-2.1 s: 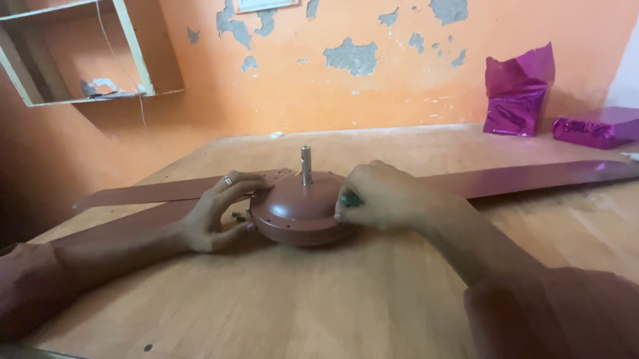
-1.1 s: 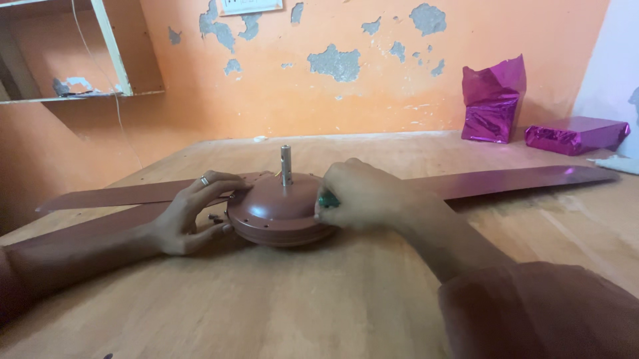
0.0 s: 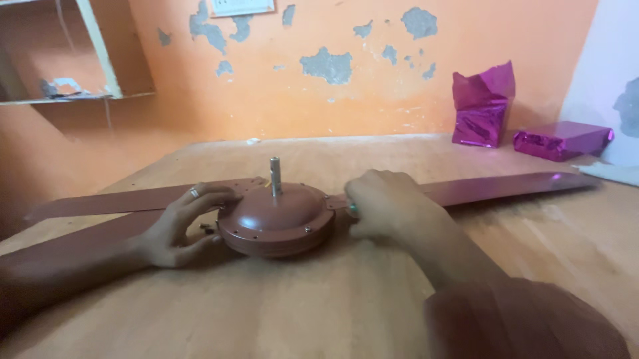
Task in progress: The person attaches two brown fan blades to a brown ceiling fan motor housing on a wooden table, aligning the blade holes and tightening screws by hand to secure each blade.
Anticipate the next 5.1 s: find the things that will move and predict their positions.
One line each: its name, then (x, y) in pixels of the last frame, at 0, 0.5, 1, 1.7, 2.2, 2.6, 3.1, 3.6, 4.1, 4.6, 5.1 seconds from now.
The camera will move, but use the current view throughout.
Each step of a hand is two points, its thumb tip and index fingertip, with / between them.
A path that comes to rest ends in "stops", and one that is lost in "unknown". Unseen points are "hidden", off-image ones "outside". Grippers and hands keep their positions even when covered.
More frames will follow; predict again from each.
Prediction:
brown fan motor housing: (276, 216) (277, 218) (275, 218) (279, 219) (280, 222) (278, 222) (276, 223) (274, 223) (270, 223) (275, 231) (277, 230)
brown fan blade: (479, 189) (480, 190) (446, 176) (340, 160) (335, 161) (329, 161) (328, 162) (339, 167) (328, 169) (272, 177) (241, 199)
green-handled screwdriver: (353, 207) (363, 206) (360, 198) (339, 189) (327, 194) (328, 196) (323, 199) (315, 197) (316, 197) (323, 199) (301, 211)
left hand: (216, 237)/(232, 196) (218, 237)/(232, 197) (215, 244)/(229, 202) (197, 257)/(223, 243) (190, 280)/(231, 262) (191, 284)/(229, 266) (191, 285)/(229, 268) (218, 237)/(235, 192) (223, 254)/(237, 195) (221, 267)/(234, 212) (207, 217)/(212, 200)
right hand: (358, 226)/(364, 209) (377, 211)/(376, 206) (373, 202)/(371, 196) (331, 190)/(347, 198) (293, 211)/(329, 202) (300, 207)/(330, 198) (297, 210)/(325, 202) (268, 219)/(316, 194) (272, 221)/(313, 199) (294, 211)/(313, 194) (270, 267)/(292, 205)

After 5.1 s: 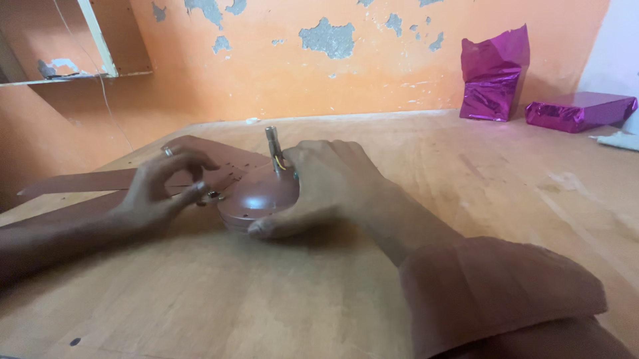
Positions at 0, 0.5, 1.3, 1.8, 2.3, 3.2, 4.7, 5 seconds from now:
brown fan motor housing: (272, 197) (274, 194) (282, 179) (278, 171) (266, 177) (267, 168) (274, 180) (274, 182)
brown fan blade: (218, 156) (217, 155) (226, 111) (226, 97) (213, 103) (218, 96) (233, 100) (236, 102)
brown fan blade: (115, 181) (110, 182) (82, 157) (86, 147) (69, 143) (80, 145) (78, 145) (69, 143)
green-handled screwdriver: (297, 177) hidden hidden hidden (321, 167) (314, 165) (286, 138) (281, 147)
left hand: (204, 186)/(209, 169) (190, 179)/(200, 156) (181, 194)/(177, 167) (173, 184)/(156, 177) stops
right hand: (262, 234)/(289, 173) (261, 234)/(307, 186) (240, 221)/(306, 164) (250, 218)/(299, 155) (286, 171)/(317, 139) (274, 190)/(314, 139) (251, 157)/(284, 143) (260, 155)/(297, 159)

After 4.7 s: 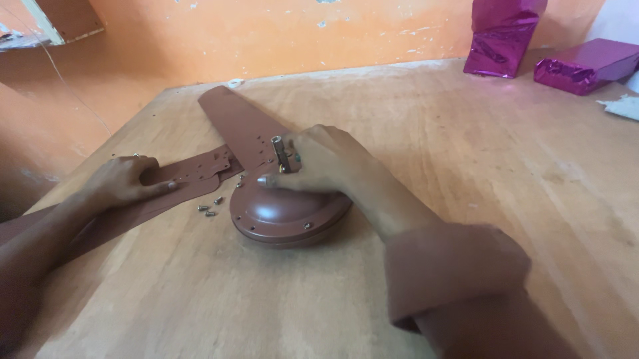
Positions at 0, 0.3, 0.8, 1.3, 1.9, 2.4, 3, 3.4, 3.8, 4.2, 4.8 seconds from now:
brown fan motor housing: (290, 201) (288, 201) (279, 226) (272, 224) (276, 218) (275, 218) (282, 224) (280, 223) (283, 220) stops
brown fan blade: (238, 123) (238, 123) (267, 122) (369, 129) (387, 123) (389, 118) (418, 124) (426, 126) (455, 137) (470, 152) (485, 156)
brown fan blade: (95, 203) (89, 203) (91, 207) (93, 205) (98, 206) (85, 210) (117, 210) (116, 206) (118, 205) (118, 205) (114, 208)
green-handled screwdriver: (297, 158) (291, 164) (358, 167) (355, 186) (347, 173) (373, 167) (403, 160) (412, 163) (422, 167) (423, 179) (422, 180)
left hand: (175, 187)/(155, 178) (174, 185)/(152, 180) (176, 187)/(153, 181) (174, 187)/(153, 180) (176, 188)/(152, 183) (171, 189)/(149, 184) (186, 194)/(162, 187) stops
right hand: (267, 187)/(293, 157) (273, 178)/(307, 172) (273, 195)/(301, 194) (230, 224)/(290, 209) (317, 172)/(326, 167) (317, 170)/(338, 169) (322, 189)/(339, 165) (327, 188)/(346, 165) (327, 181)/(362, 173) (326, 181)/(368, 176) (325, 174)/(370, 182)

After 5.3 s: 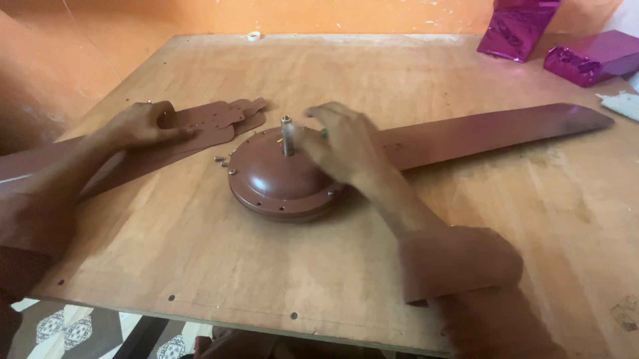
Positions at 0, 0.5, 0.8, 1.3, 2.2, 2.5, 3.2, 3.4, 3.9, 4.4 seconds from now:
brown fan motor housing: (286, 172) (288, 172) (290, 174) (296, 178) stops
brown fan blade: (484, 134) (484, 134) (481, 137) (416, 100) (394, 88) stops
brown fan blade: (110, 148) (105, 136) (118, 134) (136, 137) (140, 150) (142, 149) (143, 148) (139, 148) (137, 145) (135, 140)
green-handled screwdriver: (324, 134) (295, 145) (297, 144) (302, 143) (316, 82) (268, 103) (260, 118) (262, 117) (291, 70) (221, 165)
left hand: (193, 134)/(169, 123) (192, 115)/(166, 127) (195, 119)/(171, 128) (202, 132)/(176, 137) (213, 144)/(211, 124) (217, 140)/(230, 126) (226, 144)/(238, 131) (227, 149)/(238, 130) (232, 170)/(249, 141) (224, 164)/(247, 132)
right hand: (287, 135)/(313, 115) (282, 143)/(296, 146) (285, 145)/(298, 147) (288, 152)/(280, 143) (293, 89)/(309, 100) (266, 128)/(262, 118) (263, 135)/(259, 126) (266, 134)/(268, 123) (291, 71)/(286, 64) (227, 154)/(222, 145)

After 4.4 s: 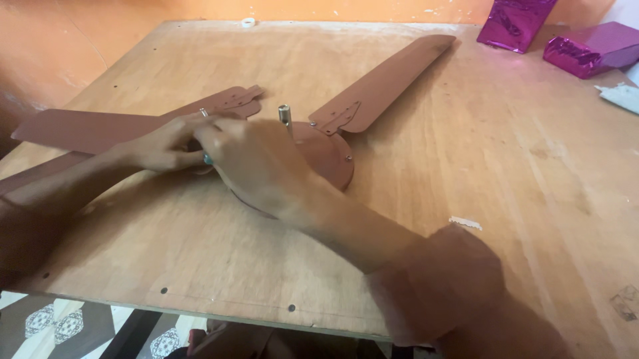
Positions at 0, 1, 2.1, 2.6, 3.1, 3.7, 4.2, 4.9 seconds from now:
brown fan blade: (120, 134) (104, 162) (106, 167) (111, 168) (112, 170) (118, 168) (121, 168) (114, 169)
green-handled screwdriver: (209, 159) (224, 161) (227, 161) (223, 161) (222, 160) (221, 158) (224, 156) (227, 156)
left hand: (213, 159)/(237, 126) (212, 172)/(230, 143) (215, 172)/(227, 151) (217, 170)/(230, 147) (219, 169)/(232, 143) (216, 171)/(230, 147) (216, 172)/(233, 141) (212, 182)/(231, 135)
right hand: (215, 148)/(210, 138) (233, 159)/(238, 162) (231, 162)/(232, 163) (225, 163)/(235, 165) (225, 162)/(235, 166) (221, 166)/(239, 162) (223, 166)/(239, 160) (233, 159)/(237, 159)

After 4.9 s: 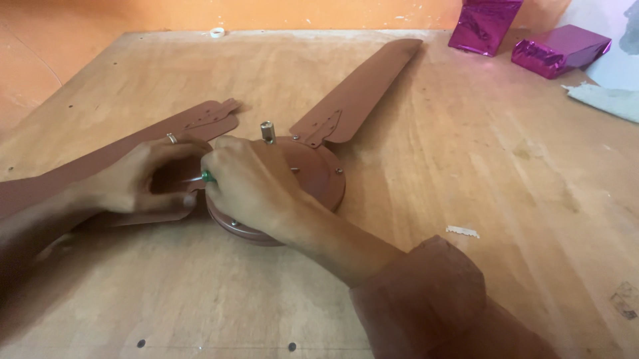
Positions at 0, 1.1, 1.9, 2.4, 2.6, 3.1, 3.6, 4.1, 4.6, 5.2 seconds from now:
brown fan blade: (78, 199) (87, 197) (97, 201) (103, 200) (105, 201) (103, 201) (109, 201) (109, 200) (104, 202) (98, 203)
left hand: (191, 205)/(209, 152) (170, 224)/(209, 152) (170, 227)/(207, 159) (174, 225)/(205, 162) (170, 224)/(206, 159) (173, 226)/(207, 153) (176, 225)/(209, 157) (177, 223)/(208, 152) (177, 222)/(206, 154) (182, 220)/(208, 150)
right hand: (214, 179)/(218, 178) (215, 178)/(215, 183) (215, 180)/(219, 182) (202, 185)/(220, 176) (197, 184)/(224, 174) (199, 183)/(215, 172) (202, 184)/(213, 172) (208, 187)/(217, 175) stops

